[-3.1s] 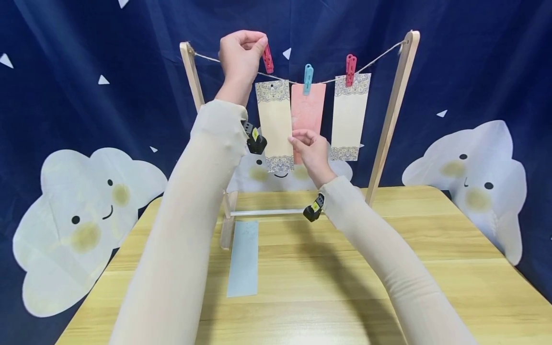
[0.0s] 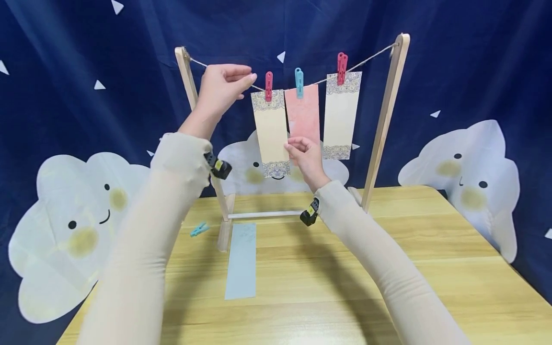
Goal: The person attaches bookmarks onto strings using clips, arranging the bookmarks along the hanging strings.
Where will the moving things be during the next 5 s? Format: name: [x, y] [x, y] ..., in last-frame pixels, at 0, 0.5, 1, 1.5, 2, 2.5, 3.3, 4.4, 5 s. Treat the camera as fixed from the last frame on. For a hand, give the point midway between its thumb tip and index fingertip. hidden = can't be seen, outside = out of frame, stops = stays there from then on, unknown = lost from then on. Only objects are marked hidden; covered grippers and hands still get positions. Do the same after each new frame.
left hand: [251, 72] [222, 137] [200, 182] [196, 203] [198, 210] [199, 215] [201, 222] [206, 225] [205, 226]
right hand: [284, 143] [282, 148] [284, 160] [283, 187] [267, 227] [255, 239] [254, 247] [249, 252] [252, 254]

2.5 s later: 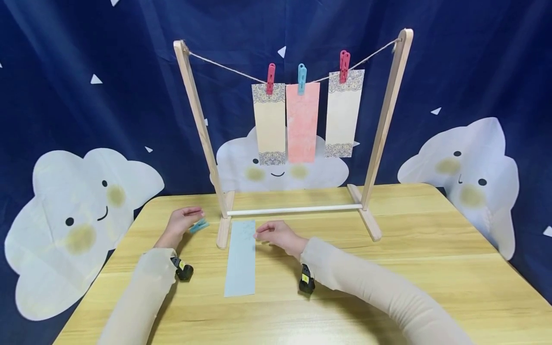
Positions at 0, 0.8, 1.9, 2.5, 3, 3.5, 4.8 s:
light blue bookmark: [241, 258] [241, 258] [241, 260] [246, 257] [246, 257] [244, 256] [252, 194]
blue clothespin: [198, 226] [199, 228] [200, 224] [202, 224] [202, 224] [203, 223] [203, 175]
left hand: [199, 212] [201, 219] [205, 222] [205, 223] [206, 224] [205, 226] [203, 166]
right hand: [254, 236] [253, 245] [247, 250] [250, 253] [250, 253] [250, 246] [262, 192]

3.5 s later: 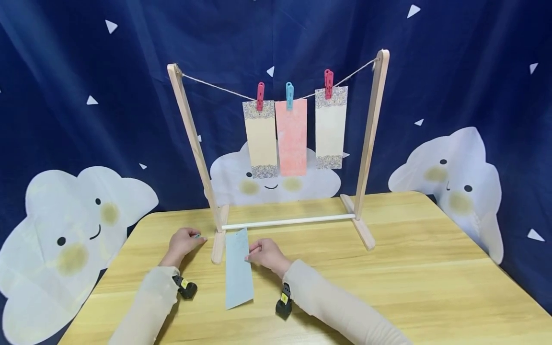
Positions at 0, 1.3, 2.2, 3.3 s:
light blue bookmark: [238, 268] [246, 206] [233, 163] [227, 144]
blue clothespin: [197, 236] [197, 188] [215, 105] [217, 74]
left hand: [199, 239] [197, 180] [211, 88] [211, 54]
right hand: [245, 258] [255, 204] [245, 162] [240, 144]

